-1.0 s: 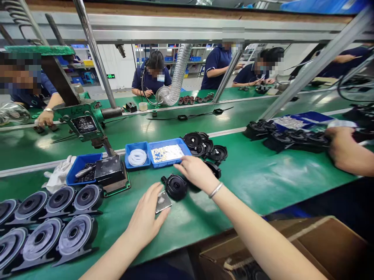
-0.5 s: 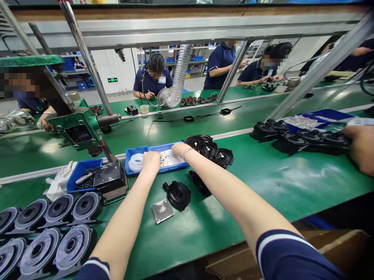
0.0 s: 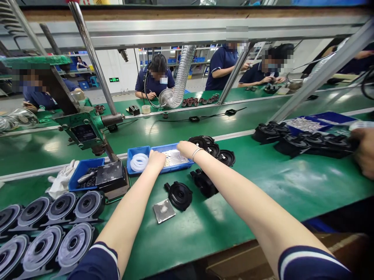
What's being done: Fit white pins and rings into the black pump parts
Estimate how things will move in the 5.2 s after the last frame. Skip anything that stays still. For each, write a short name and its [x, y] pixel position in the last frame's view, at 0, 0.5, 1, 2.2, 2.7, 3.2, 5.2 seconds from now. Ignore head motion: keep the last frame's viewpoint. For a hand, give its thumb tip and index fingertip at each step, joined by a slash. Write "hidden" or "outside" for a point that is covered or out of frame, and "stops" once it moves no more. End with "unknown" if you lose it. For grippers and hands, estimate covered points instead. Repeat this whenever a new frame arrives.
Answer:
black round pump cover: [180, 195] [180, 195] [180, 195] [180, 195] [184, 192] [169, 203] hidden
white plastic pin: hidden [188, 154] [173, 207] [181, 228] [202, 210] [181, 213] hidden
left hand: [167, 163]/[163, 161] [171, 156]/[170, 158] [162, 200]/[164, 202] [183, 221]/[179, 216] [186, 193]/[184, 185] [168, 208]/[162, 187] [177, 217]/[178, 200]

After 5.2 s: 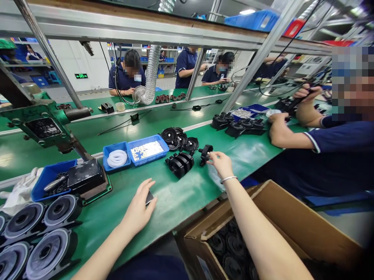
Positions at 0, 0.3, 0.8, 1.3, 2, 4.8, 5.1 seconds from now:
black round pump cover: [174, 167] [174, 167] [155, 173] [155, 174] [155, 174] [130, 182] [134, 188]
black round pump cover: [181, 164] [181, 164] [161, 167] stops
black round pump cover: [187, 161] [187, 161] [167, 162] stops
white plastic pin: hidden hidden hidden hidden [153, 141] [150, 182] [145, 189]
left hand: [154, 197]/[155, 183] [152, 197]/[153, 184] [141, 156]/[142, 149] [146, 156]/[142, 155] [146, 145]/[147, 148] [123, 181]/[126, 174] [131, 194]/[129, 178]

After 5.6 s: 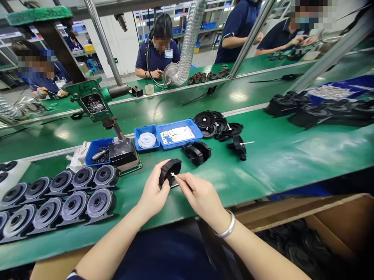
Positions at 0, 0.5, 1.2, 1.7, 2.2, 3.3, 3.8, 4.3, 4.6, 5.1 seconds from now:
black round pump cover: [170, 172] [175, 170] [174, 172] [166, 171] [177, 171] [222, 142] hidden hidden hidden hidden
left hand: [170, 180]/[171, 162] [168, 183]/[178, 162] [175, 181]/[177, 163] [170, 173]/[170, 159] [180, 185]/[186, 168] [183, 166]/[182, 157] [172, 139]/[170, 139] [172, 135]/[171, 136] [184, 131]/[182, 133] [168, 160]/[171, 165]
right hand: [178, 180]/[176, 182] [181, 179]/[178, 183] [181, 180]/[179, 183] [197, 169]/[187, 174] [194, 167]/[188, 176] [230, 133]/[230, 133] [193, 128]/[194, 130] [189, 130]/[189, 132] [189, 132]/[189, 133] [181, 136]/[184, 138]

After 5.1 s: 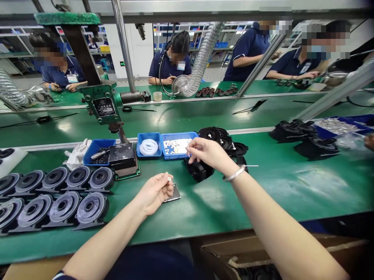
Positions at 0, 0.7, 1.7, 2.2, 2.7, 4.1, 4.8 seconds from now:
black round pump cover: [196, 171] [196, 171] [196, 171] [186, 179] [175, 182] [178, 185] [212, 184]
white plastic pin: [188, 152] [170, 187] [205, 173] [199, 180] [191, 182] hidden [224, 189]
left hand: [169, 173]/[171, 178] [167, 176]/[169, 185] [176, 181]/[178, 177] [184, 190]/[191, 170] [180, 187]/[174, 170] [170, 194]/[184, 177] [214, 202]/[208, 171]
right hand: [186, 149]/[188, 152] [174, 190]/[172, 194] [202, 177]/[198, 180] [201, 185]/[193, 184] [194, 189]/[192, 193] [183, 193]/[181, 203] [213, 190]/[216, 188]

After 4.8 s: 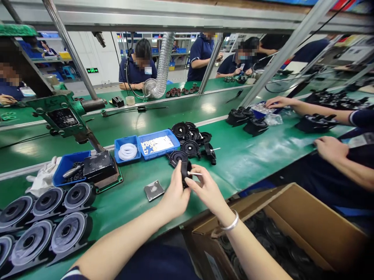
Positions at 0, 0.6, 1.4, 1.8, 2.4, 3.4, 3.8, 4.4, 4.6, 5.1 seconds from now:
black round pump cover: [185, 172] [197, 157] stops
white plastic pin: [195, 173] [197, 156] hidden hidden hidden [195, 156] stops
white plastic pin: hidden hidden hidden hidden [178, 147] [163, 178] [164, 179] [186, 165] [193, 166] [187, 171]
left hand: [190, 187]/[181, 161] [155, 148]/[157, 137] [155, 146]/[150, 145] [154, 146]/[150, 144] [162, 142]/[162, 142] [160, 170]/[161, 176] [163, 175]/[162, 180] [176, 167]/[175, 153] [181, 169]/[186, 151] [186, 176]/[174, 157]
right hand: [187, 176]/[189, 174] [194, 160]/[200, 155] [169, 140]/[169, 142] [168, 137]/[167, 138] [178, 150]/[177, 150] [166, 179]/[168, 187] [166, 180]/[169, 189] [187, 169]/[183, 172] [195, 170]/[191, 174] [189, 175]/[186, 179]

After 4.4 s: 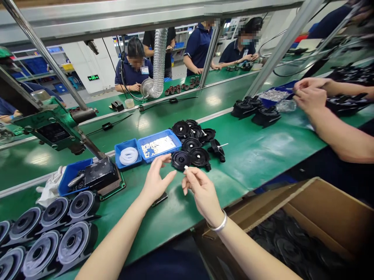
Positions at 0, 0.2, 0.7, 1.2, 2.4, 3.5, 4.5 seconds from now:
black round pump cover: [181, 160] [184, 160] [176, 166] [163, 180] [168, 182] [167, 186] [154, 193]
white plastic pin: [186, 168] [194, 169] [187, 175] [173, 186] hidden [168, 189] hidden
left hand: [176, 171]/[174, 156] [183, 172]/[188, 152] [187, 180]/[175, 160] [169, 191]/[156, 167] [161, 194]/[169, 174] [155, 199]/[150, 178] [154, 207]/[144, 178]
right hand: [187, 173]/[184, 176] [196, 174]/[193, 178] [190, 180]/[187, 184] [177, 191]/[175, 196] [174, 190]/[173, 199] [166, 180]/[160, 178] [152, 204]/[142, 195]

